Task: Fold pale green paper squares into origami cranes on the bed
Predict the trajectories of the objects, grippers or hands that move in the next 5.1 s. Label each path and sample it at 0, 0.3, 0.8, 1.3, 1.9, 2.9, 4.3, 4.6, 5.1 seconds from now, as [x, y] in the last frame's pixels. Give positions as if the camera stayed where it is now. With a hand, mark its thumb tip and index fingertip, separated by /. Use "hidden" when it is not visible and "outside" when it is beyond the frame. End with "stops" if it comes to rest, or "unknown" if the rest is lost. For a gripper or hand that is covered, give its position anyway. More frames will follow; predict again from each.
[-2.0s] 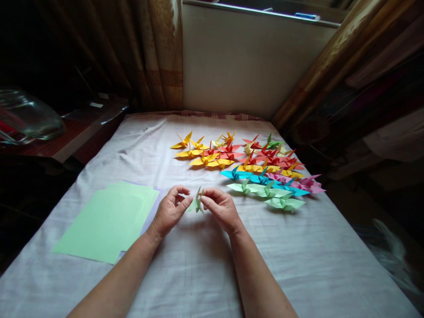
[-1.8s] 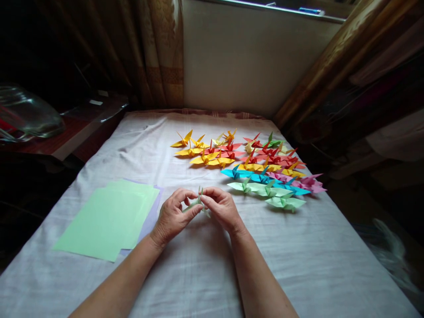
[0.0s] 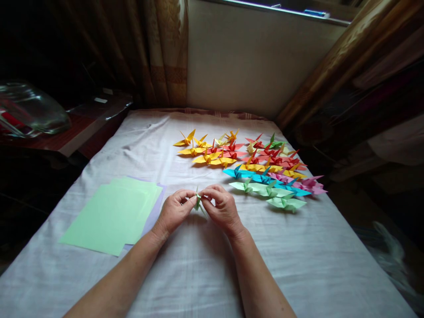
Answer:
left hand: [196, 198]/[199, 197] [195, 197]/[198, 196] [196, 197]/[199, 196] [195, 196]/[199, 195] [197, 197]/[194, 186] [200, 198]/[199, 197] [197, 199]/[201, 193] [197, 199]/[201, 194] [200, 202]/[203, 198]
right hand: [203, 197]/[198, 197] [203, 198]/[197, 197] [199, 199]/[196, 198] [202, 197]/[196, 196] [203, 199]/[198, 199] [205, 198]/[200, 199] [203, 198]/[205, 202] stops

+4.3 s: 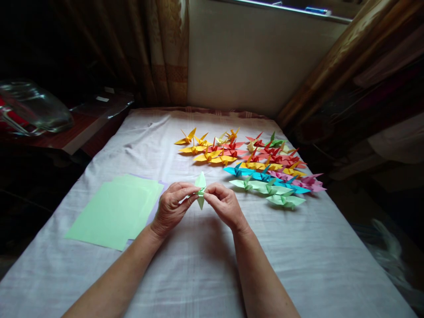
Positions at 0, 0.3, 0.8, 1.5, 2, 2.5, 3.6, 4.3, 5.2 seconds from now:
pale green origami crane: [201, 191] [201, 191] [201, 195] [200, 196] [198, 199] [196, 203] [196, 205] [197, 203] [202, 194]
left hand: [197, 196]/[202, 190] [198, 196]/[202, 191] [200, 199]/[204, 195] [199, 195]/[201, 194] [199, 196]/[199, 197] [201, 196]/[199, 197] [202, 196]/[196, 201] [201, 199]/[199, 198] [196, 193]/[188, 201]
right hand: [204, 194]/[206, 199] [206, 193]/[206, 197] [207, 194]/[208, 200] [203, 195]/[205, 196] [203, 195]/[203, 198] [202, 195]/[201, 198] [203, 197]/[204, 202] [203, 195]/[202, 187] [211, 188]/[212, 184]

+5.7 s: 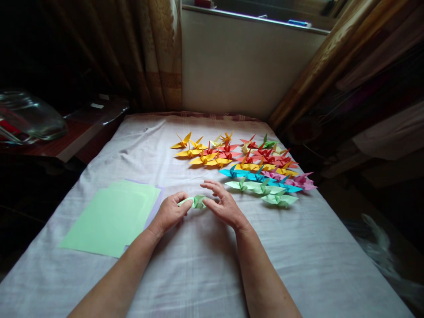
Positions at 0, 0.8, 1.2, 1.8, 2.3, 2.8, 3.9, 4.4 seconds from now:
pale green origami crane: [197, 202] [197, 203] [197, 203] [197, 202] [197, 199] [196, 198] [200, 189] [197, 190]
left hand: [193, 201]/[186, 209] [192, 203]/[185, 211] [193, 200]/[185, 208] [193, 199]/[183, 207] [189, 194]/[185, 204] [190, 193]/[185, 201] [190, 192]/[187, 191] [188, 190]/[183, 192]
right hand: [205, 200]/[200, 187] [202, 196]/[199, 191] [204, 200]/[208, 208] [206, 198]/[213, 207] [206, 195]/[212, 205] [205, 193]/[211, 204] [212, 188]/[210, 192] [208, 189]/[207, 190]

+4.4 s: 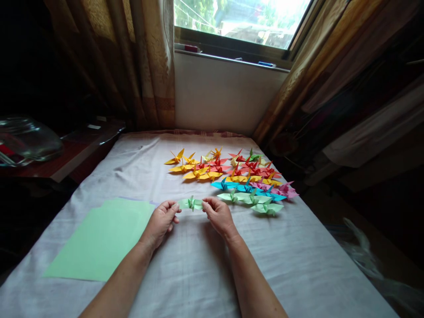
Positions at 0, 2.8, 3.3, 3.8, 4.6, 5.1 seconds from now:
pale green origami crane: [191, 204] [199, 187] stops
left hand: [183, 204]/[178, 207] outside outside outside unknown
right hand: [202, 202]/[201, 203] [207, 214]/[206, 214] stops

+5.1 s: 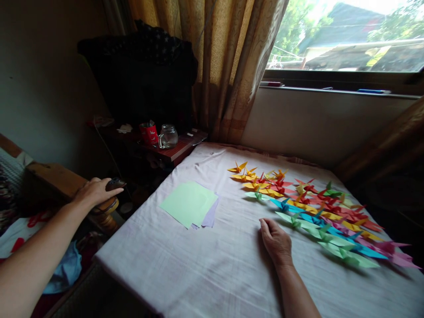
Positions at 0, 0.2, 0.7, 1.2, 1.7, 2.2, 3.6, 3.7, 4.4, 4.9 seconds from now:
pale green paper square: [185, 205] [185, 205] [185, 205] [185, 205] [195, 201] [199, 200] [198, 199] [198, 199] [197, 201] [196, 203]
left hand: [124, 188]/[111, 184] [124, 189]/[111, 185] [125, 187]/[112, 180] [198, 212]/[197, 200] [204, 208]/[205, 201] [206, 208]/[210, 199] [208, 216]/[211, 206] [207, 216]/[210, 206] [209, 211]/[212, 206] [208, 209]/[212, 207]
right hand: [262, 220]/[260, 222] [262, 220]/[259, 222] [262, 219]/[259, 222] [262, 219]/[259, 222] [262, 219]/[258, 222] [261, 219]/[257, 222] [261, 220]/[256, 224] [261, 220]/[256, 224] [260, 218]/[256, 220] [253, 238]/[249, 234]

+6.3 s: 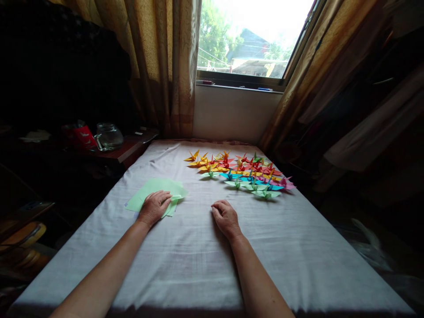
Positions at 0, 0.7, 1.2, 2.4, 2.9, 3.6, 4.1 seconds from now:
pale green paper square: [156, 195] [157, 196] [174, 195] [220, 191] [214, 204] [210, 205] [207, 203]
left hand: [170, 200]/[172, 198] [170, 200]/[170, 196] [179, 202]/[182, 199] [160, 194]/[157, 187] [164, 196]/[163, 195] [197, 222]/[200, 210] [195, 217]/[198, 210]
right hand: [214, 208]/[210, 209] [215, 209]/[210, 209] [215, 209]/[215, 193] [235, 187]/[237, 183] [228, 197]/[236, 187] [231, 210]/[221, 199] [224, 211]/[219, 209]

